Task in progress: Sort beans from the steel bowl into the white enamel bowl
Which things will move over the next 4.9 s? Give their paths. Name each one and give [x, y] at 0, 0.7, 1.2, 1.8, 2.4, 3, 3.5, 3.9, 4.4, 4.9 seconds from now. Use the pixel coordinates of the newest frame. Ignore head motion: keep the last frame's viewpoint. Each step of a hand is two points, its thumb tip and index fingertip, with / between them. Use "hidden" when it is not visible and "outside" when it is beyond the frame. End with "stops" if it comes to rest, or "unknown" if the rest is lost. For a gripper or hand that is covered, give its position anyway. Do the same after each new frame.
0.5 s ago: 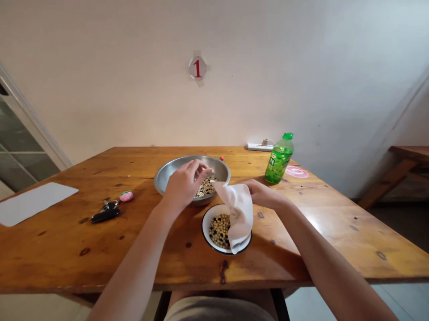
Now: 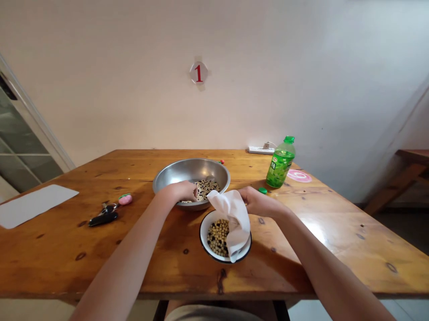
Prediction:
white paper tissue: [234, 219] [233, 217] [234, 218] [235, 216] [235, 215] [237, 213] [241, 208] [242, 206] [243, 206] [239, 204]
left hand: [194, 202]/[196, 201] [188, 204]/[192, 206] [190, 203]/[192, 206] [191, 201]/[192, 205] [190, 203]/[193, 207] [193, 200]/[197, 203] [204, 187]/[204, 188] [224, 188]/[225, 191] [229, 192]/[228, 195] [227, 194]/[228, 193]
right hand: [235, 211]/[234, 211] [233, 208]/[233, 211] [233, 209]/[235, 209] [232, 207]/[236, 205] [232, 206]/[234, 203] [233, 203]/[233, 199] [237, 197]/[234, 192] [235, 195]/[232, 190] [234, 194]/[229, 183] [233, 198]/[233, 186]

